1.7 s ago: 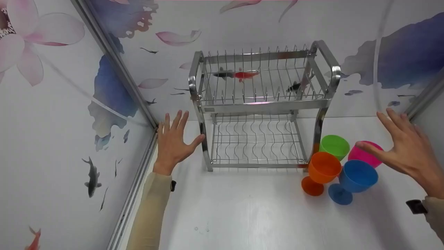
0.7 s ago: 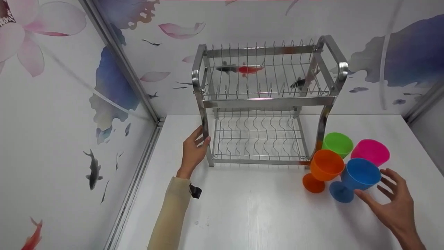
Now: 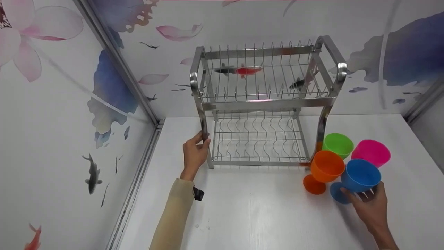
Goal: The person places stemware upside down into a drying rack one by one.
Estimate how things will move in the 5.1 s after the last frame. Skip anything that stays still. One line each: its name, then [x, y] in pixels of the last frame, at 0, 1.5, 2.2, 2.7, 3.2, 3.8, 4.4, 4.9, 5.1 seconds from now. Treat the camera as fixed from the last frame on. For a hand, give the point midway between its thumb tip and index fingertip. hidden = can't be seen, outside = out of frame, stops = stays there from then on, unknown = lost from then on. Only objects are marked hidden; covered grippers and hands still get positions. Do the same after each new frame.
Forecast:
blue plastic goblet: [357, 180] [361, 156] [325, 146] [311, 143] [297, 144] [286, 144] [283, 144] [284, 140] [284, 141]
left hand: [213, 136] [207, 134] [218, 135] [234, 137] [250, 139] [267, 143] [270, 144] [264, 141] [265, 141]
right hand: [358, 178] [361, 156] [327, 148] [312, 146] [297, 147] [285, 147] [286, 148] [297, 161] [296, 155]

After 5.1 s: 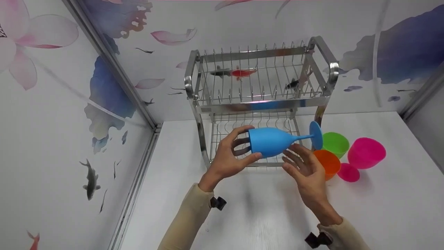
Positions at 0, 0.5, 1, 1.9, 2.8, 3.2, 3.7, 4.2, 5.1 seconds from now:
blue plastic goblet: [279, 141] [282, 143] [285, 140] [299, 116] [309, 50] [306, 36] [307, 41] [302, 52] [302, 59]
left hand: [260, 142] [262, 144] [250, 139] [205, 132] stops
right hand: [292, 155] [287, 145] [293, 141] [309, 114] [315, 46] [312, 28] [313, 35] [307, 46] [306, 54]

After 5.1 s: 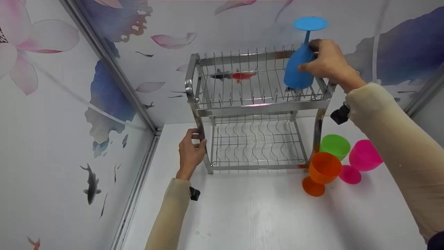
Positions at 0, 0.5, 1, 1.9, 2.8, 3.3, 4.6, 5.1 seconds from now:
orange plastic goblet: [322, 172] [322, 172] [322, 172] [322, 172] [322, 172] [322, 171] [318, 166] [312, 160]
left hand: [208, 135] [208, 135] [208, 136] [208, 135] [208, 136] [207, 136] [206, 137] [215, 143]
right hand: [307, 57] [310, 52] [333, 64] [349, 140] [337, 171] [326, 172] [321, 166] [314, 161]

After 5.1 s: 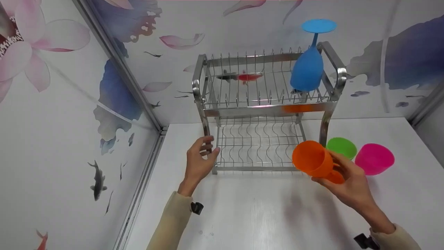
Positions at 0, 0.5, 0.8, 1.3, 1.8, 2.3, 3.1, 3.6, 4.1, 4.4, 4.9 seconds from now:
orange plastic goblet: [318, 162] [310, 157] [300, 155] [291, 152] [287, 153] [285, 153] [285, 150] [289, 152] [292, 147] [293, 143] [294, 123]
left hand: [220, 144] [245, 150] [256, 152] [267, 152] [271, 151] [269, 152] [265, 151] [269, 152] [258, 144] [230, 135] [212, 139]
right hand: [320, 164] [312, 158] [303, 156] [292, 153] [287, 154] [287, 156] [296, 158] [296, 153] [299, 148] [301, 142] [299, 121]

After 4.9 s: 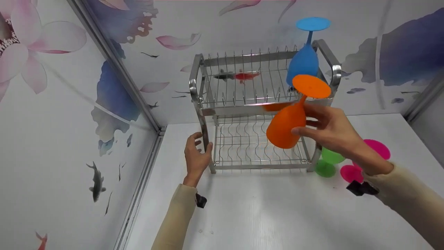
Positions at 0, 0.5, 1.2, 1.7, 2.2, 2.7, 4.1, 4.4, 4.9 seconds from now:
orange plastic goblet: [291, 120] [292, 95] [278, 51] [274, 50] [274, 58] [274, 63] stops
right hand: [295, 118] [297, 93] [281, 47] [276, 45] [276, 53] [275, 59] [308, 59] [334, 65] [374, 90]

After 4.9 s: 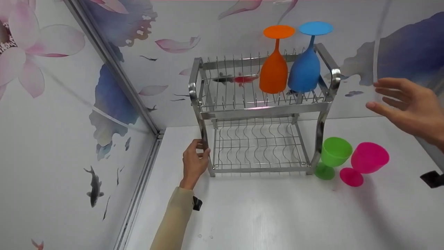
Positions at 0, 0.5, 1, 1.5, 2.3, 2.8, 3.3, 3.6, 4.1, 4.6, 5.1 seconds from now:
pink plastic goblet: [366, 162] [366, 162] [366, 162] [364, 161] [367, 158] [372, 153] [362, 152] [344, 153] [325, 154] [303, 159] [294, 156]
left hand: [212, 146] [212, 146] [211, 146] [211, 146] [212, 146] [210, 147] [217, 148] [228, 149] [247, 151] [268, 155] [275, 155]
right hand: [373, 94] [384, 129] [383, 155] [367, 165] [367, 160] [373, 156] [367, 156] [350, 157] [328, 154] [305, 159] [296, 159]

